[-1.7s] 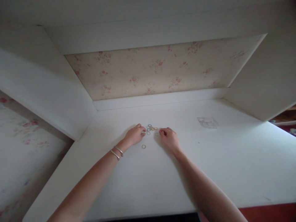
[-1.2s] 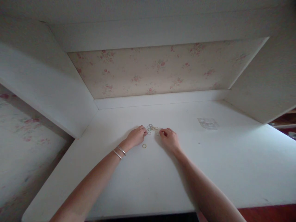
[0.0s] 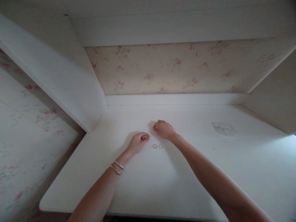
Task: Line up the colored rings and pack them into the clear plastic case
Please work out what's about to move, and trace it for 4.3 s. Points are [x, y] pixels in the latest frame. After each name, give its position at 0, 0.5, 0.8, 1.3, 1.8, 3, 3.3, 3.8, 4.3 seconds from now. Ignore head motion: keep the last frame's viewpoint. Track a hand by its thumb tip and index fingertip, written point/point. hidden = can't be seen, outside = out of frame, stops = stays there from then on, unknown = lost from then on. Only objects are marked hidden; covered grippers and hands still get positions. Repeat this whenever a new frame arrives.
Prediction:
blue ring: [154, 128] [153, 129] [161, 146] stops
blue ring: hidden hidden [159, 129] [159, 129] [159, 129] [160, 128] [161, 132] [163, 147] [164, 147]
left hand: [149, 137]/[150, 138] [149, 138]/[150, 139] [150, 138]/[151, 139] [151, 140]/[151, 140] [151, 140]/[151, 140] [159, 128]/[159, 129] [159, 132]/[160, 134] [162, 146]/[162, 147] [163, 146]/[164, 147]
right hand: [155, 128]/[154, 129] [155, 130]/[154, 133] [164, 146]/[161, 148] [164, 148]/[162, 148] [164, 148]/[162, 149] [173, 139]/[170, 140] stops

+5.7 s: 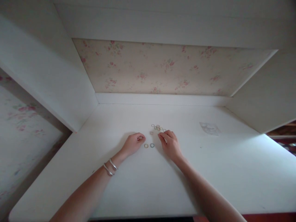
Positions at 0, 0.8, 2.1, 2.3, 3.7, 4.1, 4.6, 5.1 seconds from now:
blue ring: [159, 134] [152, 145] stops
green ring: [159, 134] [159, 134] [158, 144] stops
green ring: hidden hidden hidden hidden [157, 128] [157, 130] [158, 144] [159, 145]
left hand: [145, 138]/[146, 139] [146, 140]/[146, 140] [146, 141]/[147, 142] [146, 142]/[147, 142] [158, 129]/[159, 130] [157, 131]/[158, 132] [161, 145]/[160, 147] [161, 143]/[160, 148]
right hand: [161, 136]/[158, 136] [155, 148]/[152, 148] [160, 144]/[158, 146] [160, 145]/[158, 147] [167, 136]/[164, 138] stops

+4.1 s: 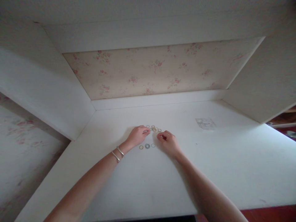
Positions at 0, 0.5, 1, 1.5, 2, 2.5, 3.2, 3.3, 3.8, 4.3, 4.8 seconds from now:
green ring: [151, 131] [153, 144] [153, 145] [152, 145] [152, 145] hidden hidden hidden hidden hidden hidden
green ring: hidden hidden hidden [151, 128] [151, 128] [153, 145] stops
pink ring: [147, 134] [147, 134] [147, 134] [147, 134] [147, 134] [147, 134] [147, 134] [147, 134] [135, 147] [139, 148] hidden
left hand: [149, 132]/[151, 132] [153, 145]/[153, 147] [153, 144]/[153, 148] [139, 139]/[141, 139] [139, 140]/[141, 140] [139, 139]/[141, 140] [147, 136]/[149, 135] [147, 136]/[148, 136] [134, 145]/[135, 147] [139, 148]/[140, 150] [137, 149]/[141, 149]
right hand: [159, 136]/[157, 137] [159, 136]/[157, 137] [159, 136]/[157, 137] [152, 131]/[152, 131] [152, 129]/[151, 130] [154, 147]/[151, 147] [157, 144]/[154, 144] [157, 144]/[154, 144] [156, 142]/[153, 143] [157, 141]/[156, 141] [155, 134]/[153, 134]

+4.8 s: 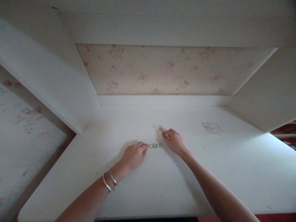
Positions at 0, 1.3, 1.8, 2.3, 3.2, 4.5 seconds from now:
yellow ring: [163, 133] [146, 146] [151, 145] stops
pink ring: hidden hidden hidden [161, 130] [160, 131] [147, 143]
left hand: [147, 148]/[149, 148] [138, 143]/[137, 147] [138, 142]/[138, 146] [162, 130]/[160, 132] [160, 132]/[159, 133] [150, 139]/[149, 141]
right hand: [164, 134]/[162, 134] [147, 145]/[147, 149] [155, 141]/[153, 143] [173, 136]/[170, 137] [173, 138]/[170, 138] [169, 141]/[166, 142]

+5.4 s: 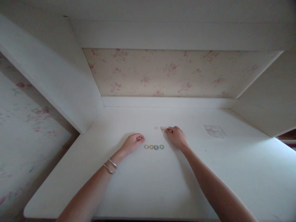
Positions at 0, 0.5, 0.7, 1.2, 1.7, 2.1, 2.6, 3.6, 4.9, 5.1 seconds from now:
yellow ring: [166, 130] [167, 130] [169, 130] [152, 145] stops
pink ring: hidden hidden hidden hidden hidden hidden [163, 129] [159, 130] [153, 132] [148, 140]
left hand: [144, 139]/[145, 140] [144, 139]/[144, 139] [144, 139]/[144, 139] [143, 139]/[144, 140] [143, 139]/[144, 140] [150, 137]/[150, 138] [163, 131]/[162, 131] [160, 130]/[160, 131] [153, 133]/[153, 134] [148, 139]/[148, 140]
right hand: [167, 130]/[167, 131] [168, 131]/[168, 135] [169, 130]/[168, 132] [154, 143]/[152, 145] [155, 139]/[153, 141] [174, 137]/[172, 138] [175, 139]/[172, 139] [174, 139]/[171, 140] stops

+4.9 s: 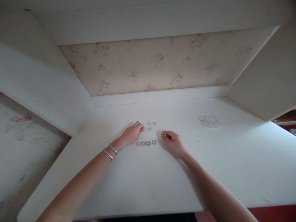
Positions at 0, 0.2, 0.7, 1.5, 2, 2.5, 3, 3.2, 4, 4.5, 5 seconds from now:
pink ring: [143, 129] [138, 137] [138, 144] [137, 144] hidden hidden hidden hidden hidden hidden hidden
pink ring: [149, 129] [149, 129] [149, 129] [147, 129] [135, 142] stops
yellow ring: [149, 129] [149, 129] [149, 129] [149, 129] [149, 129] [149, 129] [149, 129] [149, 129] [143, 137] [143, 143] [142, 143]
left hand: [143, 129]/[144, 130] [138, 136]/[139, 137] [136, 145]/[138, 145] [133, 138]/[134, 139] [133, 138]/[134, 139] [132, 138]/[134, 140] [136, 137]/[138, 138] [145, 134]/[147, 133] [143, 137]/[144, 139] [143, 144]/[144, 147] [134, 138]/[134, 138]
right hand: [164, 135]/[161, 136] [163, 135]/[161, 136] [162, 134]/[161, 135] [150, 130]/[151, 132] [138, 141]/[139, 143] [138, 143]/[138, 146] [162, 137]/[161, 138] [162, 137]/[160, 137] [164, 136]/[161, 136] [165, 135]/[163, 135] [156, 125]/[156, 127]

